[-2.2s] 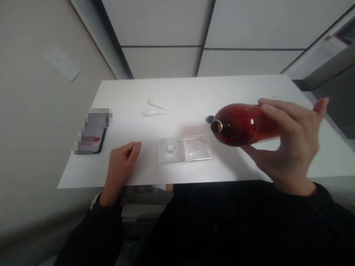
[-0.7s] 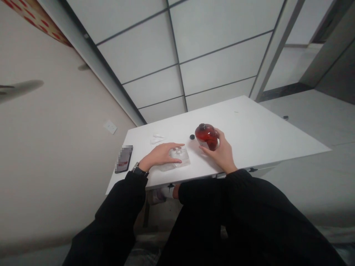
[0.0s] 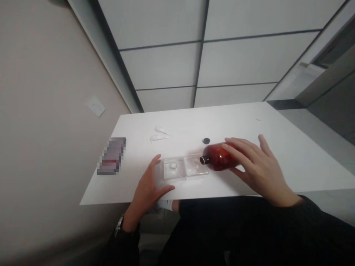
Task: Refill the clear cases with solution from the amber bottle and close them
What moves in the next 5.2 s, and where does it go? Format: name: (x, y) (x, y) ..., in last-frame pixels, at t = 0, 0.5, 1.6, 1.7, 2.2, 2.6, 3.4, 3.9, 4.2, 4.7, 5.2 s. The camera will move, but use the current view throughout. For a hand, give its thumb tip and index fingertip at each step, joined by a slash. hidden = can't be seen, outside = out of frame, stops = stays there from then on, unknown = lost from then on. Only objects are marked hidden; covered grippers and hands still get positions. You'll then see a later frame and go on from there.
amber bottle: (223, 157) (224, 150) (218, 146) (218, 145) (219, 146) (223, 153) (250, 154) (221, 156) (203, 141) stops
clear square case: (174, 168) (174, 168) (174, 168) (174, 168) (174, 168) (174, 168) (178, 163) (169, 151) (168, 146) (163, 149) (163, 149)
clear square case: (196, 166) (196, 166) (196, 166) (196, 166) (196, 166) (196, 166) (194, 164) (185, 152) (182, 147) stops
white pump top with tube: (159, 138) (159, 138) (159, 138) (159, 138) (159, 138) (159, 138) (159, 138) hidden hidden hidden (149, 139)
left hand: (172, 186)/(158, 158) (174, 187)/(165, 160) (175, 187)/(166, 161) (175, 187)/(166, 161) (174, 186)/(166, 161) (170, 185)/(157, 156) (187, 174)/(185, 153) (178, 160)/(178, 142) (177, 155)/(177, 137) (147, 130)/(148, 123) (155, 139)/(154, 139)
right hand: (230, 159)/(220, 144) (233, 153)/(209, 147) (231, 150)/(197, 146) (231, 150)/(197, 147) (231, 151)/(198, 150) (227, 157)/(214, 143) (240, 162)/(260, 144) (217, 170)/(226, 144) (201, 154)/(207, 133) (218, 137)/(214, 127) (208, 139)/(203, 133)

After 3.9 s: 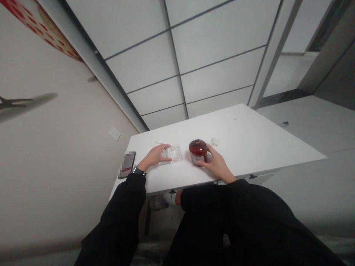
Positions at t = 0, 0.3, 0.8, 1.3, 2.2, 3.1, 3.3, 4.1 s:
amber bottle: (198, 151) (185, 144) stops
white pump top with tube: hidden hidden hidden (152, 149) (145, 141) (156, 148) stops
left hand: (171, 160)/(171, 148) (171, 157)/(170, 145) (150, 143)/(150, 138) (156, 149)/(156, 149) (146, 142)/(147, 139) (160, 149)/(158, 147) (159, 150)/(159, 146) (162, 152)/(162, 147)
right hand: (195, 161)/(201, 143) (186, 153)/(188, 137) (198, 139)/(194, 132) (193, 142)/(189, 139) stops

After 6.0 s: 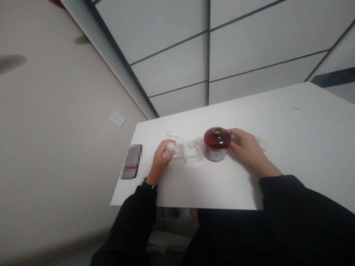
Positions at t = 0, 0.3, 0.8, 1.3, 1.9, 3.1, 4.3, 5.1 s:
white pump top with tube: (174, 134) (174, 134) (174, 134) (174, 134) (168, 132) (191, 143) stops
left hand: (173, 149)/(175, 146) (174, 149)/(174, 145) (175, 150)/(173, 144) (175, 150)/(175, 146) (176, 132)/(170, 131) (194, 145)/(196, 141) (193, 147)/(196, 140) (195, 148)/(194, 144)
right hand: (225, 138)/(220, 135) (225, 138)/(221, 135) (225, 139)/(221, 137) (224, 139)/(221, 137) (226, 136)/(221, 135) (228, 136)/(223, 135) (227, 136)/(222, 134) (228, 129)/(223, 131)

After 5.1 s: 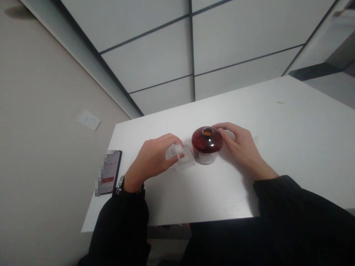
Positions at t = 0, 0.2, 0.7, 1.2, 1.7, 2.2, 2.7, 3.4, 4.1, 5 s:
left hand: (182, 154)/(181, 148) (183, 153)/(183, 147) (184, 153)/(181, 147) (189, 156)/(177, 148) (181, 154)/(185, 140) (185, 157)/(189, 134) (185, 156)/(181, 147) (179, 156)/(186, 127) (185, 159)/(181, 122) (181, 157)/(181, 122)

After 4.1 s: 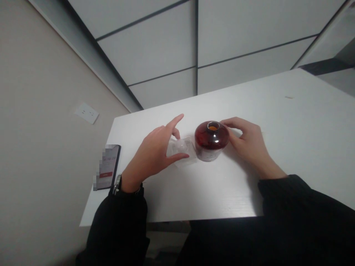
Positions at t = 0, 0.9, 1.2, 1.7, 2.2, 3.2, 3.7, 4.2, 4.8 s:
black bottle cap: hidden hidden hidden hidden hidden hidden (235, 108) (212, 127) (210, 127)
white pump top with tube: (181, 146) (181, 145) (181, 145) (181, 144) (182, 144) (180, 139) stops
left hand: (186, 155)/(183, 116) (182, 153)/(184, 116) (179, 153)/(185, 117) (184, 154)/(190, 119) (184, 155)/(183, 118) (178, 159)/(179, 127) stops
right hand: (222, 128)/(218, 129) (222, 128)/(218, 130) (222, 128)/(218, 130) (222, 128)/(218, 130) (222, 129)/(217, 130) (216, 143)/(205, 141) (230, 116)/(233, 100) (209, 131)/(206, 123) (209, 132)/(201, 124)

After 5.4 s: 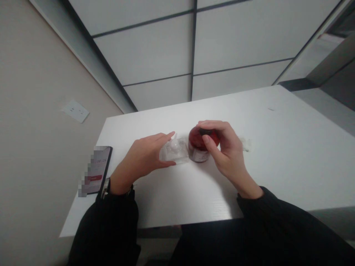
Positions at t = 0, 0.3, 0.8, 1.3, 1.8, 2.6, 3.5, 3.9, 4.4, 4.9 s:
left hand: (172, 161)/(174, 134) (172, 161)/(174, 134) (171, 160)/(174, 136) (172, 160)/(173, 135) (170, 160)/(173, 135) (172, 162)/(173, 136) (154, 163)/(156, 122) (158, 170)/(160, 144) (159, 167)/(157, 145) (158, 167)/(154, 143)
right hand: (204, 137)/(200, 129) (203, 136)/(202, 130) (203, 135)/(198, 127) (204, 135)/(199, 129) (200, 138)/(210, 125) (202, 135)/(197, 133) (243, 127)/(198, 125) (239, 130)/(198, 126) (209, 141)/(199, 125) (208, 140)/(199, 126)

